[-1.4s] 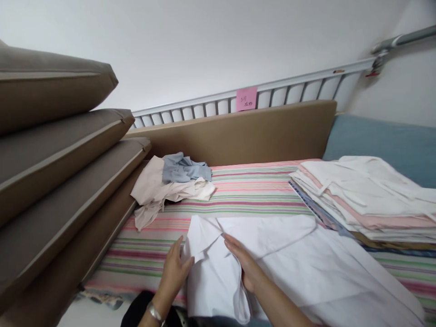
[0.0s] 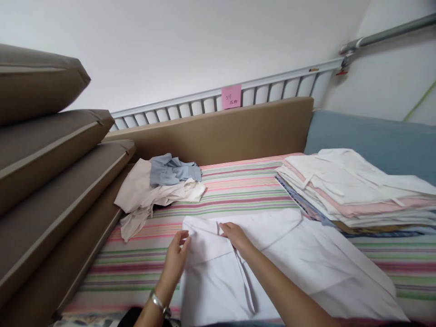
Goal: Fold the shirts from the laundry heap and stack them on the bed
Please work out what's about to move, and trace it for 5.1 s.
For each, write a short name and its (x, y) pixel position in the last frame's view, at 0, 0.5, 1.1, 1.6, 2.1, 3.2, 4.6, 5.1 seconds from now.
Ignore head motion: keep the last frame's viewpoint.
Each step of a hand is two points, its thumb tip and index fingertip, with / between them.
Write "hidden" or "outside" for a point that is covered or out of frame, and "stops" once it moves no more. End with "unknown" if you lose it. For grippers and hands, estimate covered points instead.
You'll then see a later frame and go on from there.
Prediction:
white collared shirt: (283, 268) (276, 265) (258, 255) (254, 252) (253, 248) (248, 254) (254, 259) (251, 264)
left hand: (192, 239)/(191, 233) (203, 245)/(206, 249) (184, 240)/(192, 236) (221, 276)/(222, 257) (207, 260)/(211, 257) (203, 259)/(200, 240) (180, 242)/(179, 235) (214, 274)/(210, 251)
right hand: (220, 224)/(220, 228) (207, 231)/(205, 227) (214, 225)/(211, 211) (224, 210)/(220, 202) (214, 217)/(214, 211) (201, 225)/(197, 215) unknown

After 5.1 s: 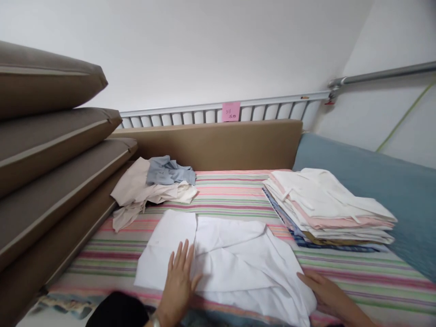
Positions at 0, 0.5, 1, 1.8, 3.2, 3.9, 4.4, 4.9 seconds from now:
white collared shirt: (225, 259) (228, 261) (180, 262) (175, 253) (225, 260) (226, 256) stops
left hand: (192, 266)/(192, 245) (212, 316)/(214, 275) (162, 242)/(180, 237) (151, 248)/(152, 245) (196, 219)/(193, 213) (196, 226)/(193, 231) (199, 222)/(197, 225) (189, 256)/(190, 267)
right hand: (294, 271)/(294, 276) (293, 281)/(298, 286) (196, 226)/(198, 231) (211, 226)/(212, 221) unknown

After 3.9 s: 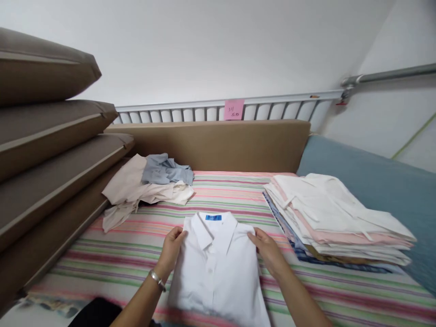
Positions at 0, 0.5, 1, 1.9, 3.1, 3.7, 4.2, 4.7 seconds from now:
left hand: (187, 232)/(184, 238) (192, 227)/(190, 231) (176, 266)/(178, 277) (175, 260)/(176, 261) (176, 258)/(175, 266) (184, 251)/(180, 261) (179, 247)/(180, 254) (177, 265)/(173, 273)
right hand: (246, 237)/(242, 235) (243, 233)/(241, 225) (264, 278)/(262, 279) (256, 263)/(254, 267) (256, 260)/(255, 269) (250, 245)/(247, 259) (250, 248)/(250, 255) (256, 265)/(255, 271)

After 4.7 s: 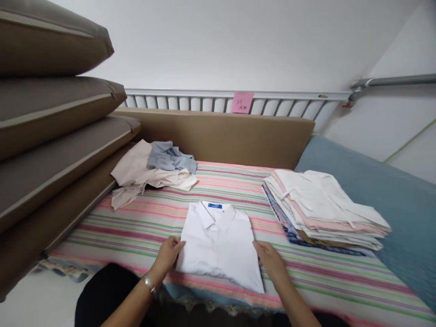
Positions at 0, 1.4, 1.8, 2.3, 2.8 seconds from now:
left hand: (184, 239)/(180, 246) (190, 212)/(189, 218) (194, 206)/(189, 212) (196, 205)/(190, 209) (196, 203)/(192, 211)
right hand: (254, 242)/(252, 247) (251, 223)/(250, 230) (244, 214)/(242, 217) (244, 216)/(243, 219) (245, 217)/(243, 220)

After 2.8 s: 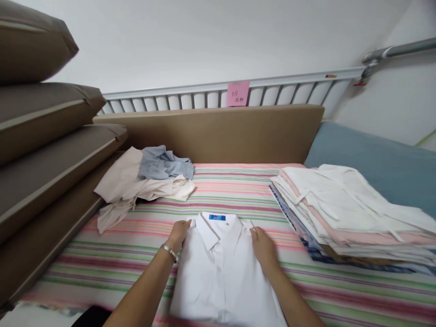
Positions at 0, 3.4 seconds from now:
white collared shirt: (223, 271) (355, 206)
left hand: (193, 218)/(190, 228) (326, 160)/(326, 159)
right hand: (253, 230)/(251, 233) (381, 224)/(378, 220)

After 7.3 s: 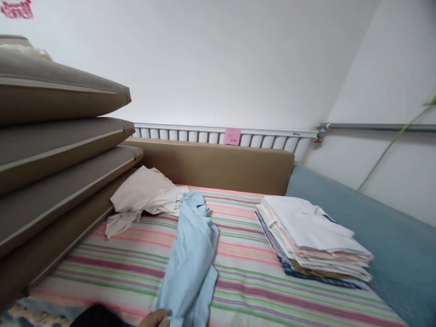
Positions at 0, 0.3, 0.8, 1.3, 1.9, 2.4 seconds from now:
light blue shirt: hidden (189, 267) (189, 260) (223, 278) (212, 280) (192, 268)

